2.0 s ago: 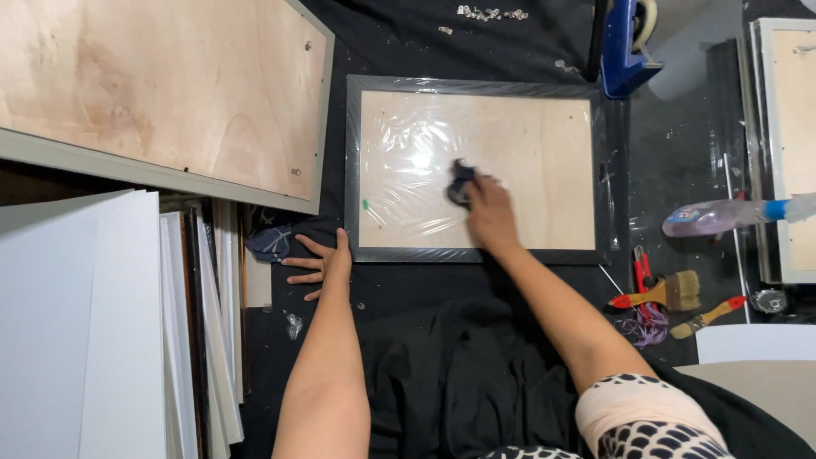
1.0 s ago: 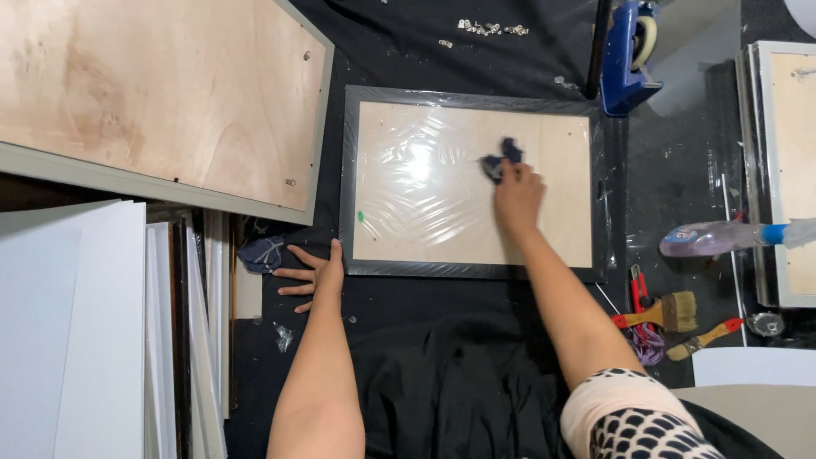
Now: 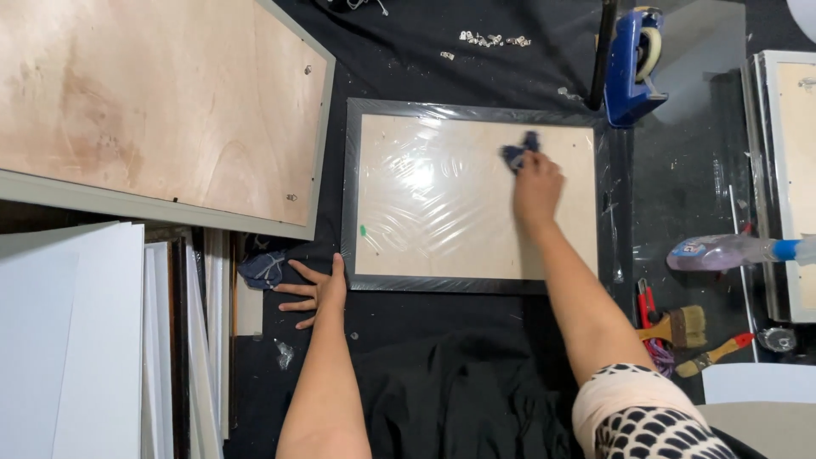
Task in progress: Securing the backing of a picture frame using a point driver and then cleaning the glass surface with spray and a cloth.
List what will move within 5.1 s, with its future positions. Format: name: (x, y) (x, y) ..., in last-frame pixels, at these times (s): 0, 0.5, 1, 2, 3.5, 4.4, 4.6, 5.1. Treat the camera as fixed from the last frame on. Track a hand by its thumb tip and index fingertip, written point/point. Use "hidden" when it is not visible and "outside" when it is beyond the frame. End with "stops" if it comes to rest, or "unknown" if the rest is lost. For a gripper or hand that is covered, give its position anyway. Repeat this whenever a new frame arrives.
small dark blue cloth: (520, 152) (464, 149) (374, 226) (366, 193) (449, 115) (496, 117) (483, 181) (509, 180)
right hand: (524, 173)/(527, 154) (450, 168)/(456, 150) (389, 254)/(368, 233) (376, 223)/(360, 208) (466, 128)/(459, 114) (513, 131)/(509, 116) (505, 198)/(493, 183) (528, 184)/(519, 170)

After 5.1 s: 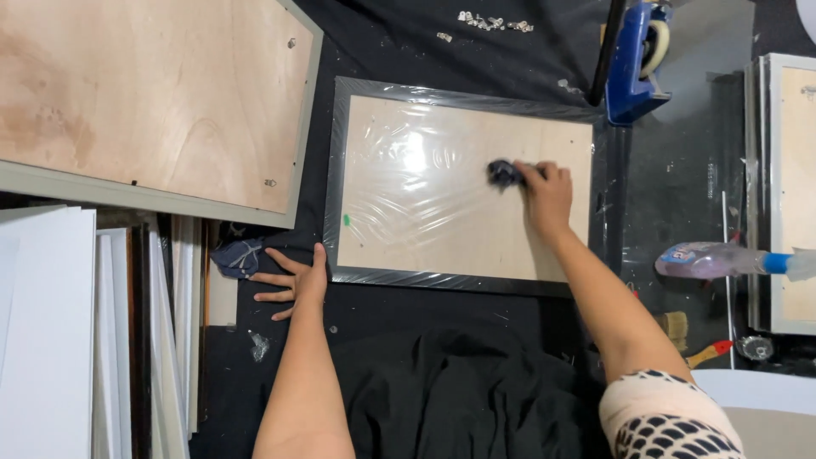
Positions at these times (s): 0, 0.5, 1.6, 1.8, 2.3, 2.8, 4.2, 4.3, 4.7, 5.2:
small dark blue cloth: (506, 175) (521, 199) (571, 227) (563, 252) (573, 137) (553, 124) (576, 169) (546, 166) (388, 152) (522, 190)
right hand: (526, 180)/(518, 166) (541, 217)/(523, 206) (572, 251)/(577, 237) (578, 270)/(575, 249) (586, 121)/(594, 120) (559, 126)/(563, 114) (566, 177)/(572, 161) (532, 171)/(540, 155) (378, 168)/(373, 151) (521, 208)/(515, 187)

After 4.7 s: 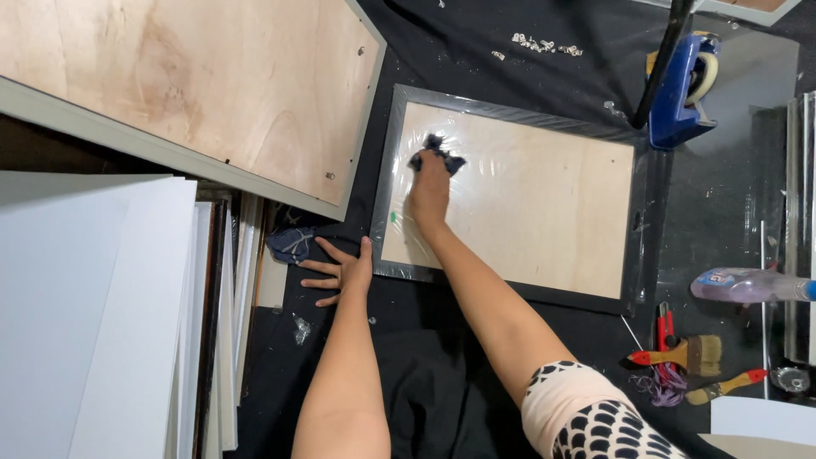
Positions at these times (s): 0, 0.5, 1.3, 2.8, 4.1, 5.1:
small dark blue cloth: (436, 156) (563, 201) (406, 204) (554, 262) (497, 263) (422, 231)
right hand: (426, 170)/(421, 154) (560, 218)/(556, 198) (406, 222)/(393, 205) (551, 275)/(543, 260) (504, 281)/(496, 269) (396, 248)/(389, 244)

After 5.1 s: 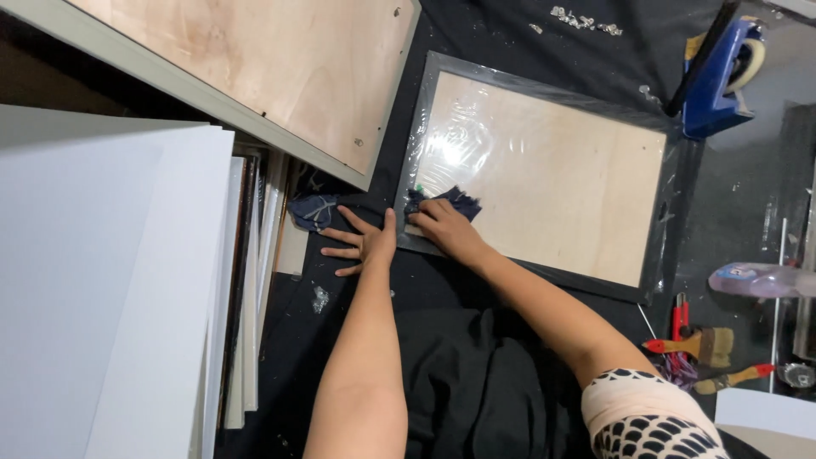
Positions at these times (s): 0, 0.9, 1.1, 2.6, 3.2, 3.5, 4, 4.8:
small dark blue cloth: (446, 204) (511, 101) (568, 125) (624, 218) (600, 127) (523, 105) (467, 112) (560, 220)
right hand: (419, 220)/(412, 216) (517, 105)/(515, 91) (579, 124)/(580, 111) (629, 225)/(633, 215) (608, 135)/(618, 129) (526, 113)/(535, 105) (482, 121)/(476, 108) (661, 270)/(661, 258)

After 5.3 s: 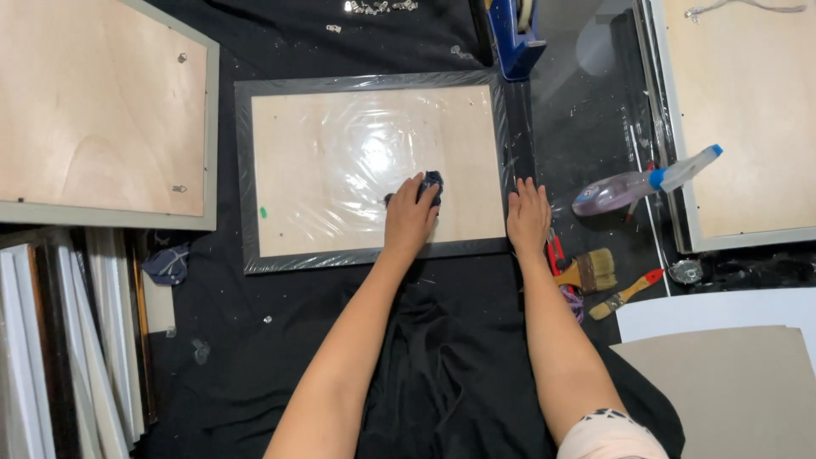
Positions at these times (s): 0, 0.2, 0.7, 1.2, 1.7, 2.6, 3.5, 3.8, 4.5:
small dark blue cloth: (421, 190) (406, 196) (254, 171) (334, 176) (290, 159) (241, 123) (457, 115) (343, 128) (456, 147)
left hand: (434, 207)/(434, 185) (430, 191)/(430, 179) (279, 149)/(276, 142) (356, 176)/(360, 162) (303, 153)/(298, 134) (256, 117)/(257, 102) (481, 123)/(492, 107) (362, 135)/(367, 119) (473, 162)/(478, 138)
right hand: (514, 191)/(520, 179) (512, 187)/(522, 174) (518, 183)/(520, 174) (514, 176)/(520, 158) stops

